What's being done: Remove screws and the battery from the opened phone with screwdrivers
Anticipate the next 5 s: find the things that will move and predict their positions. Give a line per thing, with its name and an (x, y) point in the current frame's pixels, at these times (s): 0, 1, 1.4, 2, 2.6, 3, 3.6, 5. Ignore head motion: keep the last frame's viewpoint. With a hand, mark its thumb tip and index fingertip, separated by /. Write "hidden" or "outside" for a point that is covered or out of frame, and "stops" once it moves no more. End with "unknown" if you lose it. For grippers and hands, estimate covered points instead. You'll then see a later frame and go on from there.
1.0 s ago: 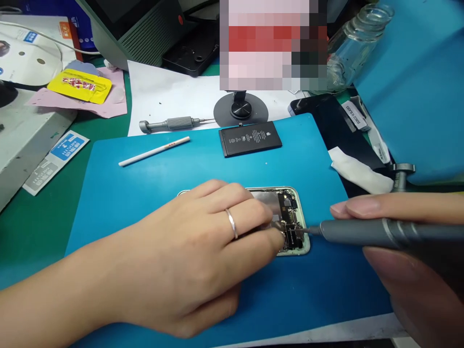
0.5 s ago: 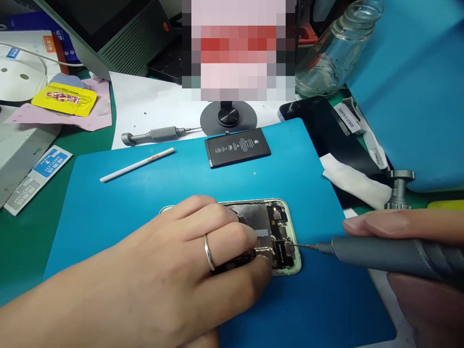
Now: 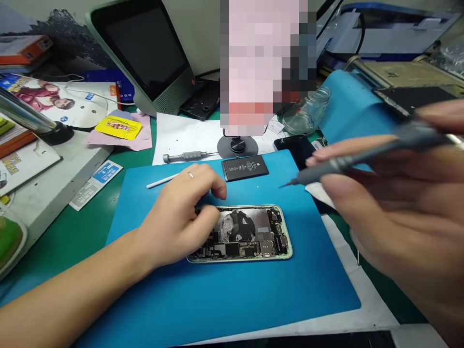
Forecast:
gray precision screwdriver: (366, 155) (286, 158) (296, 154) (288, 146) (286, 152) (280, 154) (267, 157) (282, 152)
left hand: (208, 202)/(219, 206) (216, 190)/(225, 197) (226, 188)/(235, 186) (232, 191)/(234, 195) (232, 193)/(234, 201) (222, 188)/(230, 194) (219, 187)/(228, 189) (231, 191)/(234, 200)
right hand: (309, 177)/(340, 127) (276, 171)/(293, 129) (281, 167)/(306, 112) (273, 157)/(303, 104) (265, 167)/(299, 110) (265, 167)/(284, 117) (257, 173)/(269, 127) (267, 164)/(293, 116)

